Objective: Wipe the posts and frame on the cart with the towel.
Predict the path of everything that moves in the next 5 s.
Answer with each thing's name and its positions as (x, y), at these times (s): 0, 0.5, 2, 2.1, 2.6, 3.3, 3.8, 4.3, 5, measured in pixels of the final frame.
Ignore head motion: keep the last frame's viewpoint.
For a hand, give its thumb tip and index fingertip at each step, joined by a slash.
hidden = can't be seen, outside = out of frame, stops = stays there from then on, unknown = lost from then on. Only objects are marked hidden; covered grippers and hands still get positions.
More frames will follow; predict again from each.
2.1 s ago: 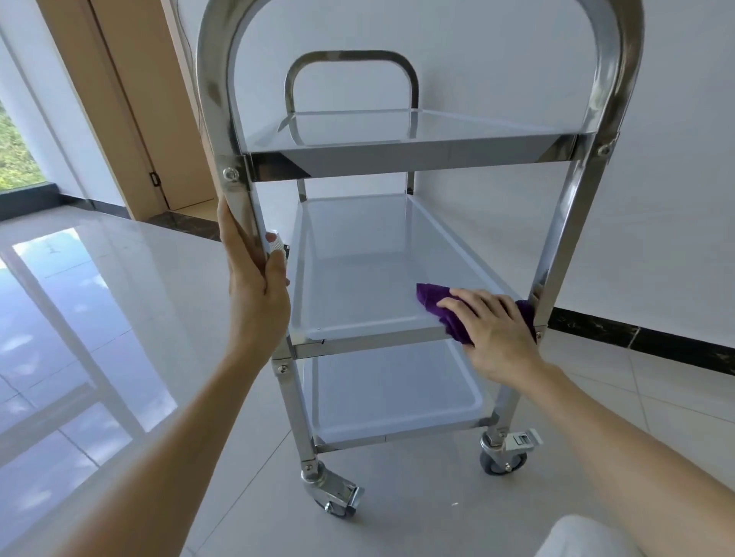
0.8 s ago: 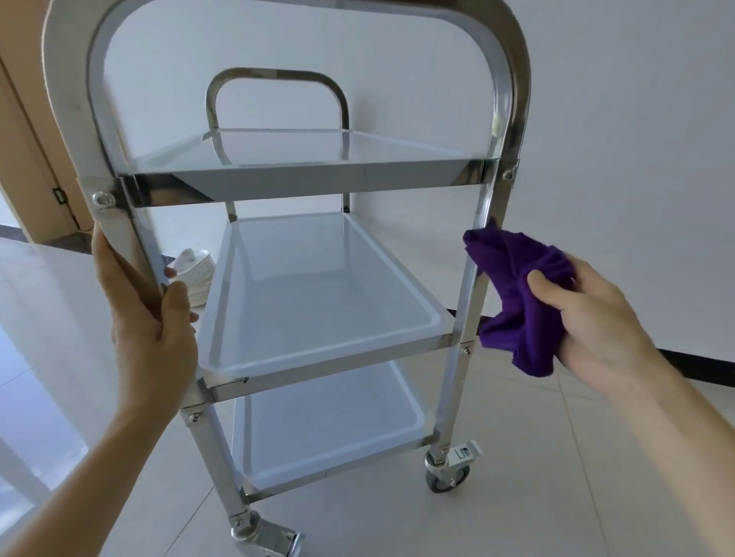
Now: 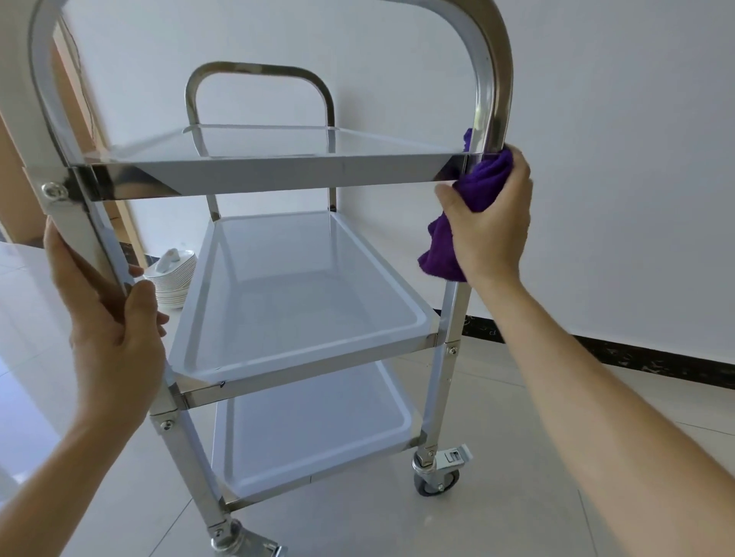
purple towel: (465, 215) (446, 291) (433, 386) (434, 389) (430, 470) (439, 494) (329, 467) (252, 491) (325, 476)
three-tier steel cart: (293, 287) (290, 288) (303, 322) (301, 329) (303, 334) (299, 342) (302, 333) stops
left hand: (132, 279)/(107, 257) (136, 285)/(48, 220) (203, 395)/(184, 370) (197, 402)/(177, 383) (196, 417)/(175, 401) (194, 418)/(171, 403) (196, 420)/(174, 400) (197, 419)/(169, 397) (196, 425)/(152, 399)
right hand: (437, 186)/(497, 150) (426, 262)/(460, 249) (412, 367)/(437, 348) (412, 367)/(438, 353) (411, 442)/(435, 431) (420, 462)/(439, 451) (321, 442)/(332, 429) (231, 533)/(213, 479) (309, 506)/(299, 460)

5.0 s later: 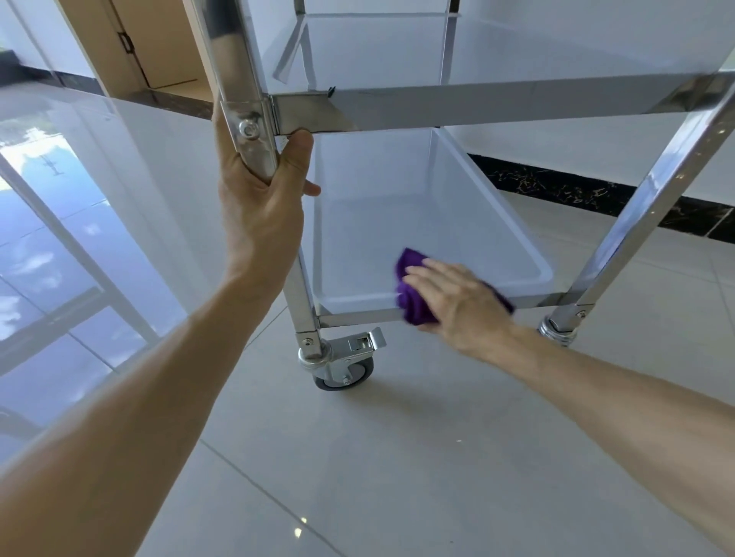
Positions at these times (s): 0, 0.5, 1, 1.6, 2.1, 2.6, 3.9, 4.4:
purple towel: (436, 292) (451, 288) (407, 298) (482, 289) (545, 267) outside (432, 72) (255, 122)
three-tier steel cart: (442, 75) (447, 78) (439, 75) (417, 56) (417, 32) (417, 32) (225, 12) (183, 47)
left hand: (302, 128)/(242, 94) (310, 136)/(251, 95) (296, 147)/(248, 102) (265, 164)/(233, 139) (276, 212)/(269, 240) outside unknown
right hand: (414, 319)/(405, 270) (454, 324)/(439, 268) (400, 310)/(375, 269) (475, 294)/(470, 274) (522, 258)/(525, 212) outside (414, 95)/(402, 4) (262, 160)/(187, 61)

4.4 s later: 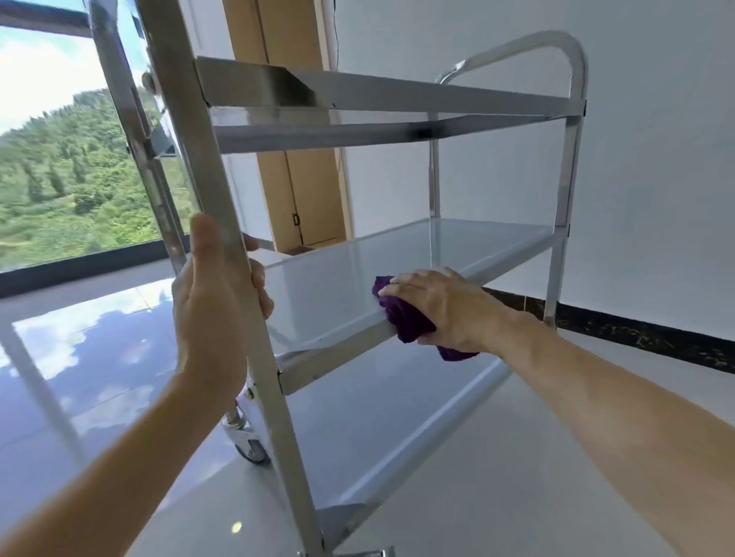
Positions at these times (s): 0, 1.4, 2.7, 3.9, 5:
purple towel: (416, 317) (469, 314) (464, 95) (440, 101) (642, 62)
three-tier steel cart: (379, 276) (524, 274) (606, 217) (612, 211) (628, 175)
left hand: (195, 215)/(262, 250) (257, 199)/(307, 241) (347, 136)/(373, 175) (351, 133)/(373, 176) outside/(568, 9)
right hand: (416, 339)/(384, 287) (481, 330)/(478, 306) (428, 99)/(435, 66) (422, 111)/(404, 75) (622, 83)/(614, 47)

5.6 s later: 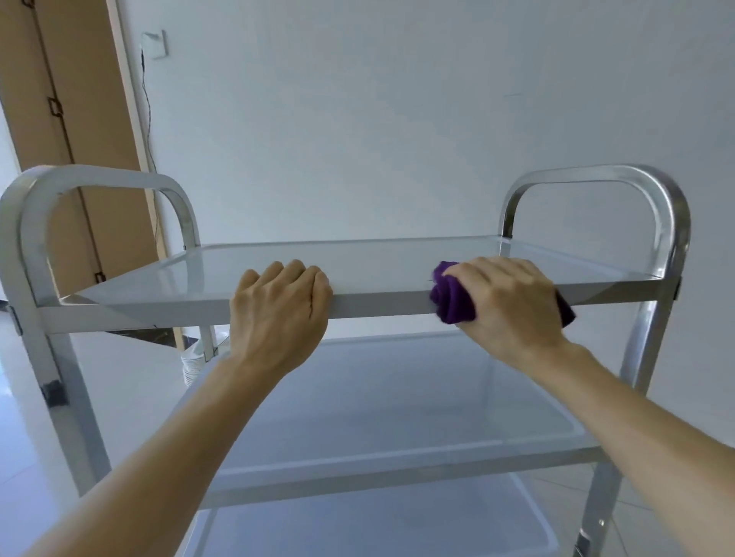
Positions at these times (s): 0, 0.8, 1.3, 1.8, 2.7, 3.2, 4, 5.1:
purple towel: (477, 295) (555, 293) (574, 297) (662, 313) (603, 458) (627, 337) (599, 454) (534, 458)
three-tier steel cart: (373, 396) (370, 401) (375, 401) (390, 406) (409, 417) (398, 419) (364, 415) (350, 416)
left hand: (306, 274)/(303, 299) (334, 260)/(334, 285) (466, 282)/(455, 295) (486, 303)/(458, 293) (490, 297)/(461, 287) (486, 294)/(458, 285) (379, 448)/(384, 427) (362, 460)/(366, 446)
right hand: (454, 297)/(460, 280) (524, 293)/(540, 282) (560, 311)/(558, 277) (622, 303)/(664, 271) (572, 433)/(602, 425) (598, 316)/(632, 303) (571, 433)/(592, 423) (533, 515)/(515, 432)

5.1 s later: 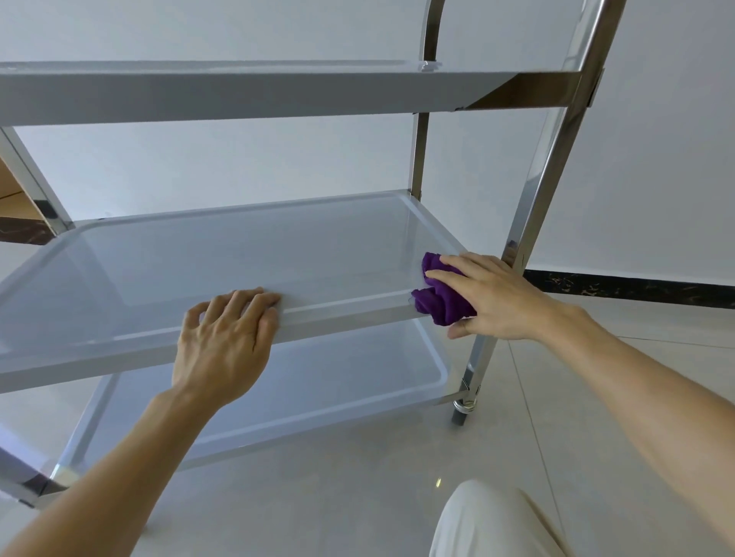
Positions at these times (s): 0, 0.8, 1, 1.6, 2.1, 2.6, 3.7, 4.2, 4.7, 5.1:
purple towel: (446, 289) (446, 289) (446, 290) (377, 286) (406, 277) (269, 318) (233, 348) (251, 343) (181, 361) (106, 383)
three-tier steel cart: (247, 270) (245, 269) (250, 267) (257, 255) (278, 250) (286, 251) (287, 253) (296, 249) stops
left hand: (264, 311)/(274, 300) (267, 310)/(277, 299) (277, 306)/(286, 298) (252, 330)/(254, 305) (163, 340)/(155, 309) (157, 347)/(149, 314) (137, 340)/(141, 310) (252, 355)/(228, 300) (217, 373)/(195, 304) (174, 393)/(107, 311)
right hand: (441, 336)/(430, 269) (447, 321)/(431, 274) (429, 317)/(425, 273) (371, 314)/(367, 272) (394, 310)/(392, 266) (272, 351)/(247, 301) (230, 335)/(205, 291) (296, 290)/(271, 276) (302, 297)/(276, 294) (288, 304)/(265, 298)

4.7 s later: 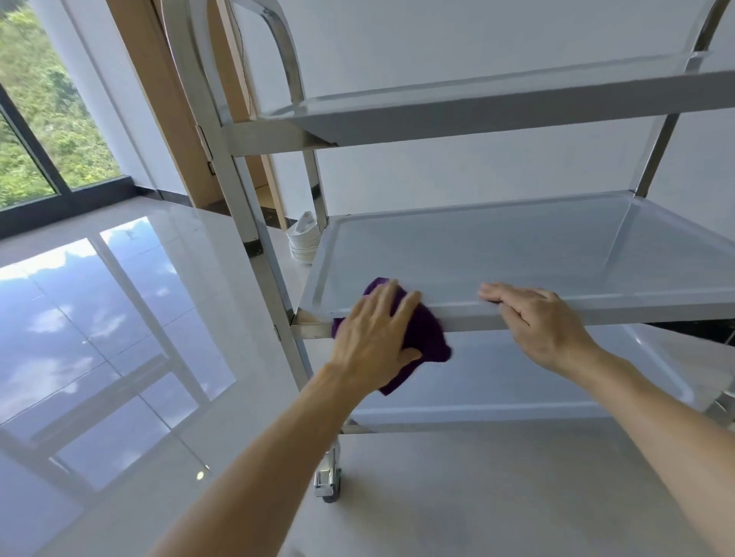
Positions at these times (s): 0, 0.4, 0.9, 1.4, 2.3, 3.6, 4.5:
purple towel: (396, 333) (344, 335) (377, 325) (378, 322) (244, 407) (289, 457) (318, 452)
three-tier steel cart: (505, 255) (509, 256) (473, 267) (477, 276) (470, 319) (470, 325) (458, 326)
left hand: (422, 351)/(414, 288) (387, 357)/(351, 281) (411, 343)/(383, 287) (400, 338)/(387, 292) (263, 385)/(217, 359) (303, 425)/(274, 416) (333, 471)/(337, 420)
right hand: (508, 302)/(479, 293) (493, 305)/(469, 295) (463, 320)/(470, 296) (485, 309)/(471, 293) (472, 359)/(459, 333) stops

